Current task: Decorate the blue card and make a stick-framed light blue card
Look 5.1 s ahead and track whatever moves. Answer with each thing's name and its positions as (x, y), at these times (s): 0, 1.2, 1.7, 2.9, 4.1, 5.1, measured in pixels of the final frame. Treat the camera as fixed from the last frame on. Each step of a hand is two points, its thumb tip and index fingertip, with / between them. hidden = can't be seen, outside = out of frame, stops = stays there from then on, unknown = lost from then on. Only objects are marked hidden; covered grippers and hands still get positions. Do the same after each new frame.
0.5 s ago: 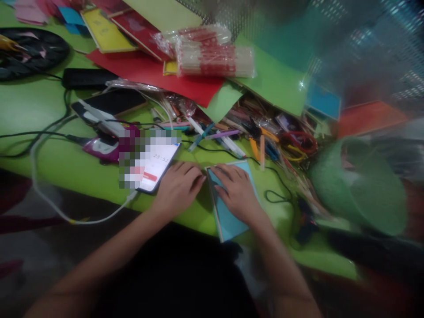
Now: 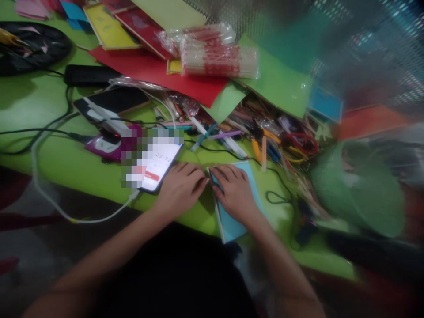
left hand: (204, 178)/(203, 180) (207, 181)/(212, 169) (208, 181)/(211, 169) (206, 181)/(212, 168) (207, 180)/(207, 177) (215, 203)/(219, 197)
right hand: (213, 185)/(209, 169) (244, 177)/(240, 164) (245, 176)/(241, 164) (230, 180)/(226, 165) (246, 186)/(240, 173) (256, 164)/(250, 163)

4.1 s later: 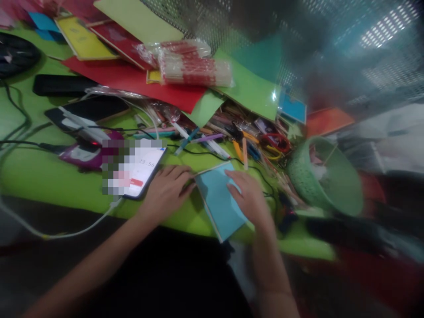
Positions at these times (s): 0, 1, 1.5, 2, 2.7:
light blue stick-framed card: (223, 200) (213, 198) (212, 196) stops
left hand: (192, 182)/(192, 178) (201, 202)/(205, 196) (200, 199)/(203, 198) (199, 195)/(203, 194) (200, 196)/(205, 192)
right hand: (229, 184)/(224, 173) (239, 164)/(234, 163) (247, 168)/(244, 168) (304, 189)/(303, 180) (283, 172)/(280, 168)

